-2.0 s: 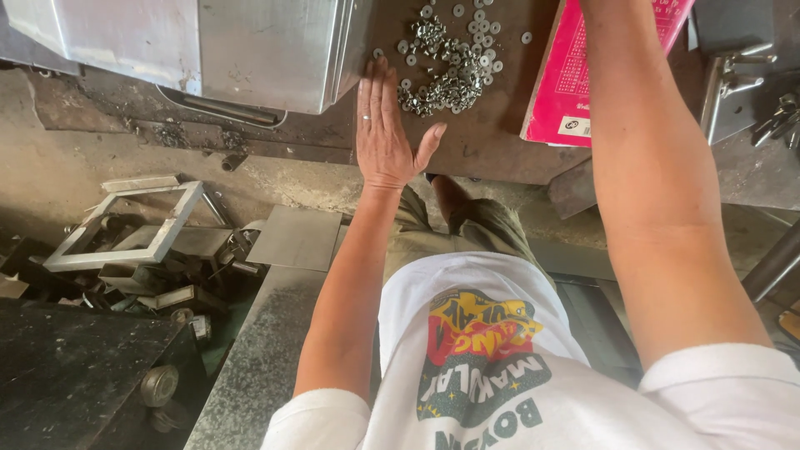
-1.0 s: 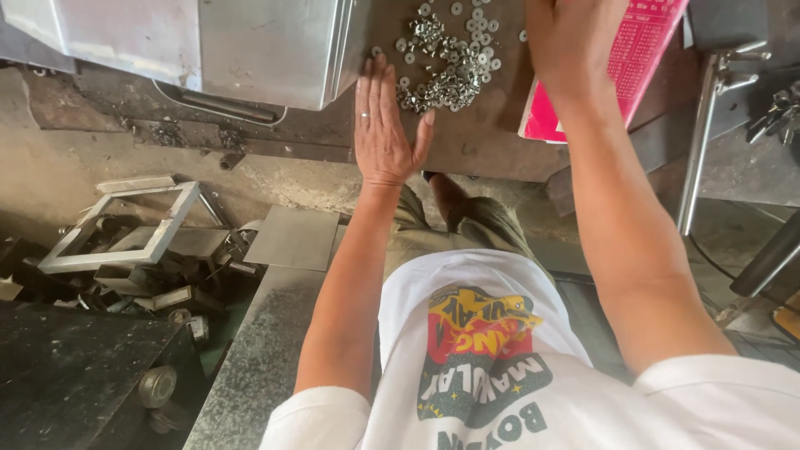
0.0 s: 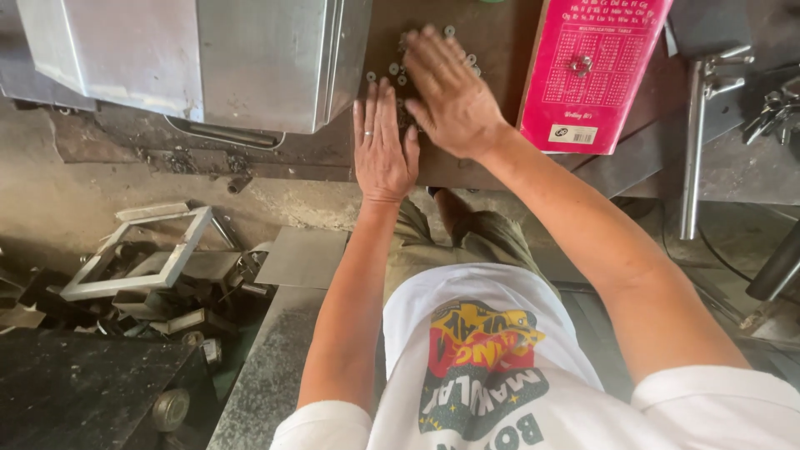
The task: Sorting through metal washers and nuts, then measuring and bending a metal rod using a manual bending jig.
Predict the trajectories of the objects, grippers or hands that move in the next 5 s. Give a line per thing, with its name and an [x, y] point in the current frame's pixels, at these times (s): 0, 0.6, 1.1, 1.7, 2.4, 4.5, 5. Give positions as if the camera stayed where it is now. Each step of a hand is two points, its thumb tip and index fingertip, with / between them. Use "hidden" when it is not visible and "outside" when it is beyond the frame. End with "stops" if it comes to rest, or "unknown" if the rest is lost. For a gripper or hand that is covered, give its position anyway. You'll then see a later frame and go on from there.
pile of metal washers and nuts: [419, 87] [412, 97] [428, 92] [424, 106] [464, 94] [460, 115] [460, 115]
left hand: [410, 126]/[387, 86] [422, 126]/[375, 82] [443, 136]/[392, 78] [450, 127]/[406, 76] [482, 165]/[455, 107] [478, 150]/[440, 95] [473, 153]/[439, 99]
right hand: [408, 97]/[417, 45] [410, 119]/[387, 35] [420, 144]/[442, 57] [422, 122]/[424, 73] [454, 117]/[461, 75] unknown

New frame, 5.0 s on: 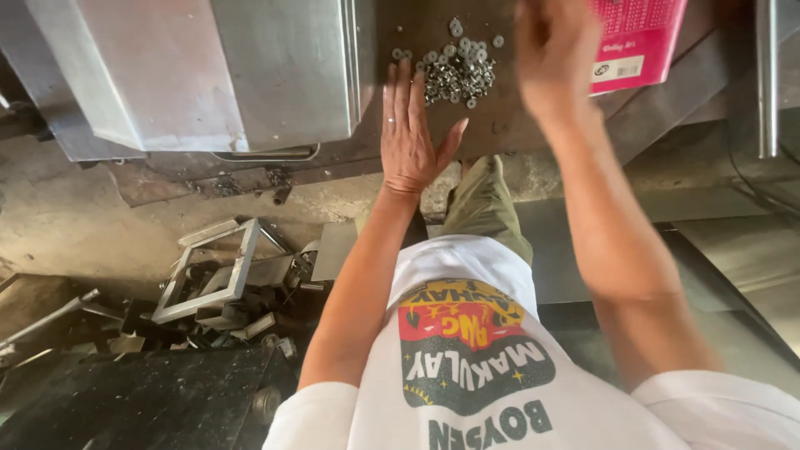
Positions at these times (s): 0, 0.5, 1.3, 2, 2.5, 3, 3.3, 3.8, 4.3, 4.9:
pile of metal washers and nuts: [458, 72] [458, 72] [431, 78] [446, 102] [446, 102] [446, 102] [449, 113] [422, 120] [419, 121] [428, 130]
left hand: [465, 119]/[415, 70] [445, 127]/[413, 84] [422, 140]/[409, 112] [436, 136]/[400, 98] [443, 133]/[404, 94] [432, 129]/[404, 96] [437, 138]/[425, 102] [418, 143]/[408, 111] [407, 141]/[393, 118] [459, 163]/[395, 124]
right hand: [517, 33]/[507, 3] [480, 118]/[494, 81] [422, 116]/[429, 101] [443, 39]/[461, 68] unknown

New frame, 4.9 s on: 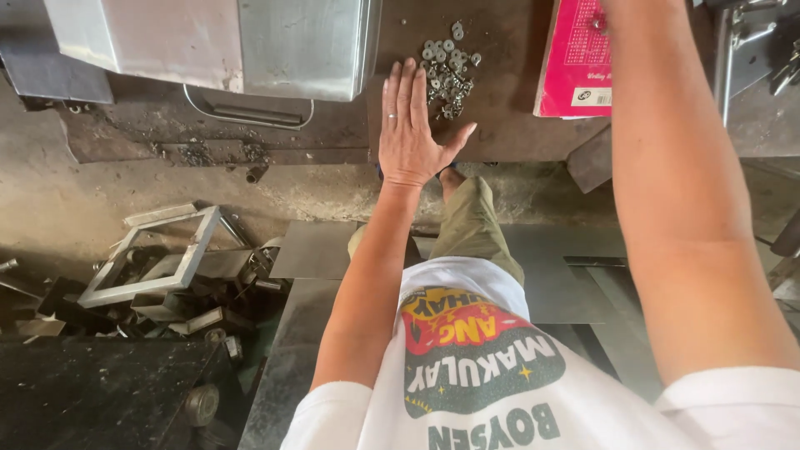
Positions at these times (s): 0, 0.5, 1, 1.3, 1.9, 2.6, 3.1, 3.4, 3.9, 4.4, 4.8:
pile of metal washers and nuts: [448, 79] [434, 76] [460, 76] [461, 61] [471, 78] [457, 91] [481, 91] [481, 83] [505, 51] [487, 85] [487, 85]
left hand: [471, 121]/[416, 66] [437, 109]/[408, 59] [434, 109]/[437, 57] [444, 110]/[442, 63] [473, 124]/[443, 73] [451, 114]/[446, 70] [459, 107]/[460, 72] [467, 91]/[471, 74] [491, 37]/[496, 20] outside [419, 34]/[401, 17]
right hand: [487, 15]/[489, 9] [426, 73]/[418, 22] [469, 120]/[480, 48] [473, 83]/[462, 58] [502, 38]/[497, 24] [468, 109]/[453, 73] [489, 112]/[488, 62] [486, 91]/[478, 70] [508, 43]/[508, 24] outside outside

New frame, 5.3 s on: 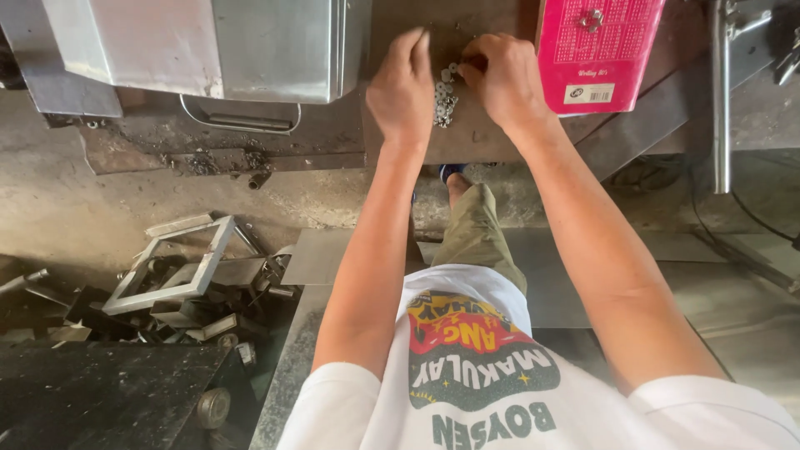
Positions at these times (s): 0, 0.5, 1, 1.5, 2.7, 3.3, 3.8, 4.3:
pile of metal washers and nuts: [445, 98] [445, 98] [445, 98] [448, 113] [437, 122] [443, 107] [445, 107] [429, 105]
left hand: [422, 36]/[417, 31] [427, 26]/[421, 16] [445, 131]/[418, 66] [438, 129]/[433, 88] [440, 77]/[430, 70] [419, 95]/[417, 79] [439, 106]/[445, 97] outside
right hand: [465, 68]/[470, 53] [463, 72]/[472, 67] [469, 77]/[482, 47] [459, 128]/[459, 86] [457, 75]/[458, 64] [461, 120]/[465, 101] [451, 113]/[452, 101] [495, 16]/outside

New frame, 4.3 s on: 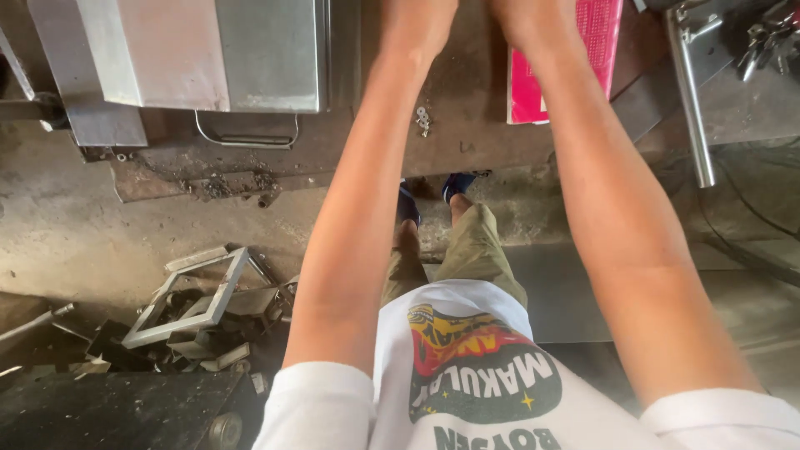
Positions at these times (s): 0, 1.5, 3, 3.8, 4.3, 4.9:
thin metal rod: hidden hidden [765, 77] [722, 55] [722, 51] [472, 204]
thin metal rod: hidden hidden [772, 78] [726, 56] [726, 51] [472, 195]
left hand: outside/[434, 10] [430, 53]/[419, 50] [474, 14]/[451, 22] [433, 178]/[418, 185] [457, 185]/[444, 190] [474, 194]/[479, 193]
right hand: [477, 39]/[478, 21] [442, 119]/[445, 113] [498, 55]/[508, 53] [712, 75]/[724, 71] [708, 70]/[732, 55] [500, 211]/[503, 206]

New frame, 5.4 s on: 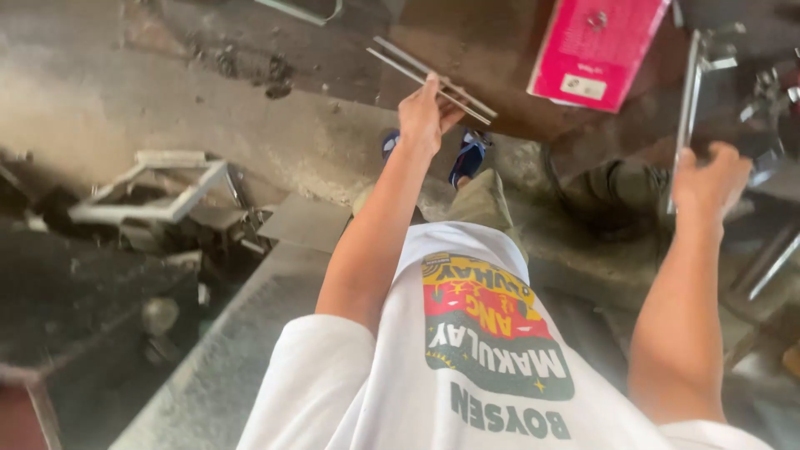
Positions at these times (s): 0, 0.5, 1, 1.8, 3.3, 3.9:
thin metal rod: [429, 86] [341, 114] [305, 86] [291, 83] [267, 81] [259, 73]
thin metal rod: [435, 76] [446, 37] stops
steel bending jig with pins: [689, 103] [693, 88] [645, 115] [428, 61] [374, 53] [374, 53]
left hand: [436, 75]/[450, 80] [350, 99]/[364, 92] [328, 76]/[347, 72] [311, 75]/[334, 77] [264, 70]/[287, 68] [242, 68]/[264, 65]
right hand: [691, 155]/[713, 148] [688, 137]/[702, 144] [640, 144]/[646, 151] [474, 103]/[493, 105] [343, 98]/[352, 99] [340, 94]/[343, 84]

